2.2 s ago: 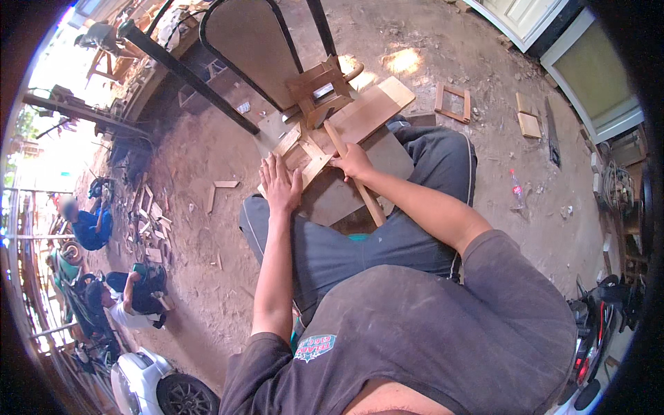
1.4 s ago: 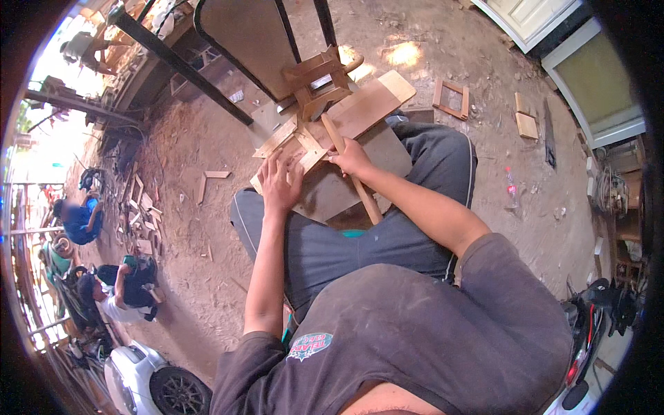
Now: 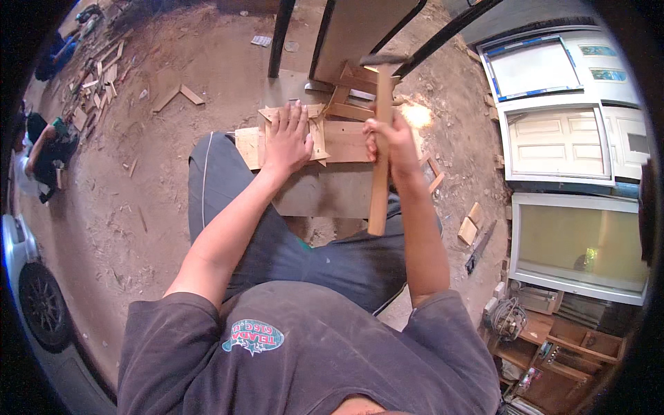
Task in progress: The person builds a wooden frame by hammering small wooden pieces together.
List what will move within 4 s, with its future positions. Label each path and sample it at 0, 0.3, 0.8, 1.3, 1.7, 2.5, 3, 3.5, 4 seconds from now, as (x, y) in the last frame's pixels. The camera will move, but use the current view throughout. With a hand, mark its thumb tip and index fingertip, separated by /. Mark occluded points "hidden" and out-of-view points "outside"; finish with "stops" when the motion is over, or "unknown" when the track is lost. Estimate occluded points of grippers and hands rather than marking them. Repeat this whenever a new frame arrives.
wooden-handled hammer: (383, 130) (368, 148) (348, 152) (344, 155) (345, 153) (350, 150) (362, 150) (383, 135) (368, 136)
right hand: (368, 123)/(365, 120) (357, 172)/(358, 173) (346, 184)/(355, 191) (352, 179)/(358, 186) (353, 184)/(361, 189) (351, 185)/(355, 186) (353, 183)/(358, 184) (401, 155)/(408, 156) (400, 136)/(403, 134)

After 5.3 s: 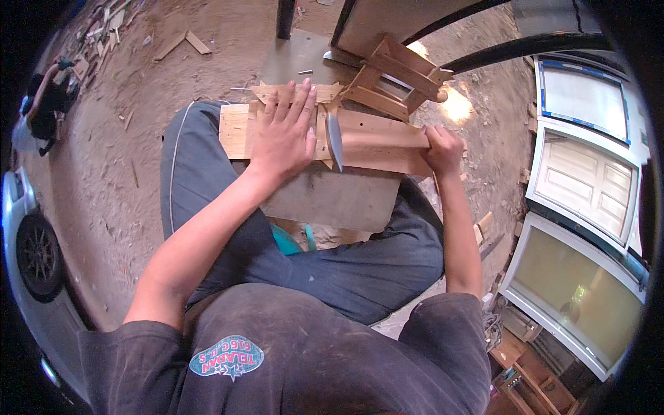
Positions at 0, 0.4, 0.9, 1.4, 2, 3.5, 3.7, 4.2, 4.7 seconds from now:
wooden-handled hammer: (386, 140) (386, 124) (386, 120) (386, 124) (395, 107) (408, 108) (411, 110) (367, 120) (347, 112)
small pale wooden frame: (296, 124) (296, 123) (296, 122) (297, 121) (297, 120) (299, 119) (296, 118) (302, 107) (297, 113)
right hand: (429, 133)/(430, 136) (427, 130)/(430, 133) (427, 128)/(427, 129) (427, 130)/(427, 130) (429, 127)/(431, 126) (433, 126)/(443, 129) (424, 149)/(430, 149) (342, 158)/(356, 153) (327, 148)/(345, 138)

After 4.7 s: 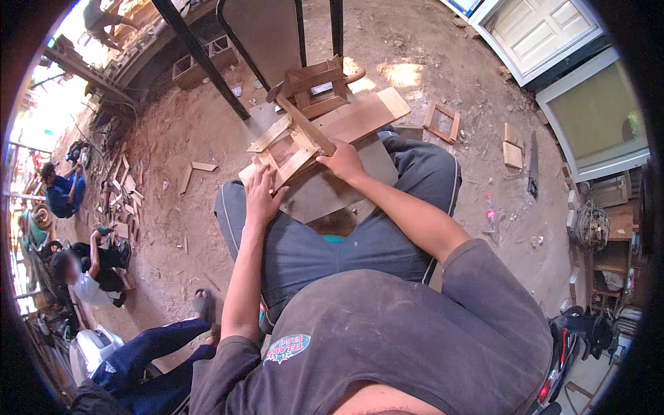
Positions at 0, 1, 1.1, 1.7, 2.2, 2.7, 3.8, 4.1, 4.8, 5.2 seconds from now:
wooden-handled hammer: (311, 130) (310, 133) (310, 132) (314, 129) (320, 126) (323, 126) (336, 121) (334, 135) (334, 140) (328, 126)
left hand: (286, 187)/(274, 169) (289, 181)/(278, 166) (295, 175)/(284, 156) (309, 163)/(299, 144) (278, 142)/(266, 127) (286, 140)/(282, 117) (289, 141)/(273, 123) (298, 154)/(278, 136) (307, 146)/(283, 126) (306, 146)/(283, 126)
right hand: (318, 159)/(325, 146) (318, 156)/(324, 145) (318, 155)/(325, 144) (317, 155)/(324, 144) (316, 154)/(322, 152) (317, 154)/(323, 154) (331, 142)/(336, 151) (341, 158)/(346, 162) (342, 158)/(351, 155) (338, 153)/(346, 147)

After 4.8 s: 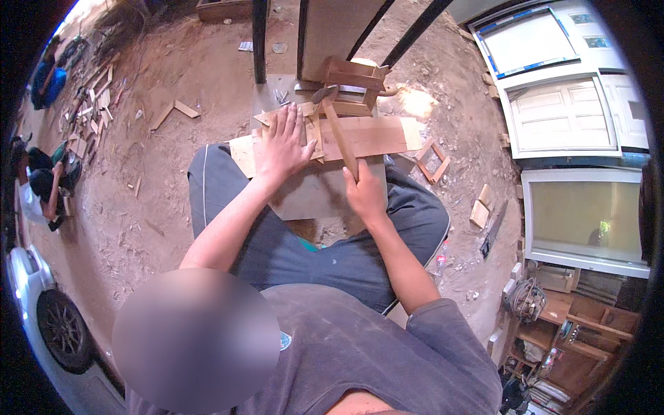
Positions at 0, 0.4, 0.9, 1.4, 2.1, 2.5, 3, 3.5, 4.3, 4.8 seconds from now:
wooden-handled hammer: (344, 147) (348, 133) (339, 151) (348, 144) (370, 132) (381, 133) (357, 131) (378, 175) (360, 177) (371, 176)
small pale wooden frame: (288, 137) (289, 137) (289, 138) (291, 138) (286, 133) (297, 151) (293, 149) (300, 148) stops
left hand: (313, 140)/(298, 108) (313, 140)/(298, 109) (312, 140)/(298, 109) (313, 141)/(299, 111) (312, 136)/(295, 124) (311, 167)/(315, 148) (302, 178)/(307, 151) (325, 179)/(322, 133) (325, 175)/(321, 131) (323, 172)/(321, 132)
right hand: (345, 169)/(354, 169) (347, 164)/(356, 161) (346, 168)/(355, 168) (352, 172)/(355, 169) (365, 154)/(367, 159) (374, 153)/(376, 161) (358, 157)/(361, 157) (395, 195)/(396, 184) stops

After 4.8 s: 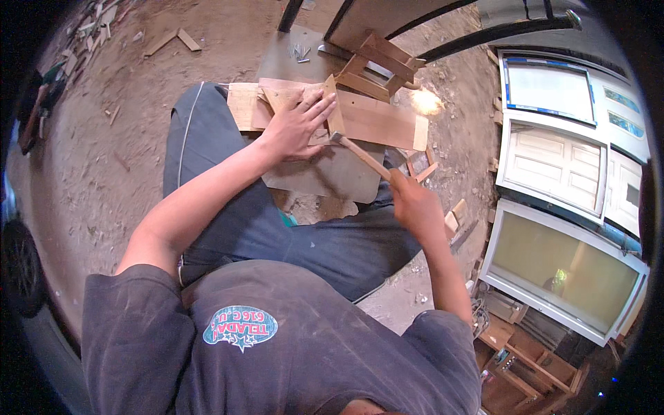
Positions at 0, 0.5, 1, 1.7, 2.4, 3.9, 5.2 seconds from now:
wooden-handled hammer: (373, 164) (398, 159) (398, 147) (393, 145) (375, 162) (380, 146) (436, 266)
left hand: (321, 144)/(333, 101) (324, 140)/(334, 100) (334, 98)/(338, 68) (334, 98)/(336, 69) unknown
right hand: (396, 188)/(396, 175) (393, 179)/(400, 169) (388, 170)/(393, 162) (392, 170)/(397, 160) (393, 181)/(400, 178) (389, 175)/(397, 173) (401, 228)/(395, 233)

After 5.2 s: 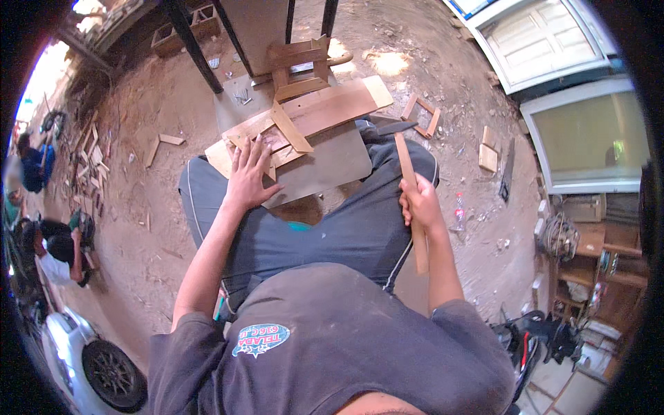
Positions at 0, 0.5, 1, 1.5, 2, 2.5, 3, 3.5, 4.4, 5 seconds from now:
wooden-handled hammer: (411, 187) (407, 205) (338, 164) (346, 141) (341, 142) (324, 154) stops
left hand: (278, 183)/(268, 144) (261, 169)/(270, 149) (267, 174)/(262, 145) (277, 165)/(261, 148) (277, 167)/(261, 145) (250, 167)/(242, 177) (255, 168)/(250, 179) (247, 168)/(245, 172) stops
right hand: (402, 180)/(403, 187) (391, 176)/(392, 180) (326, 128)/(331, 136) (342, 115)/(346, 123) (337, 119)/(346, 122) (317, 137)/(316, 142) (299, 152)/(300, 154) (295, 146)/(296, 149) (297, 142)/(300, 145) (299, 139)/(301, 142)

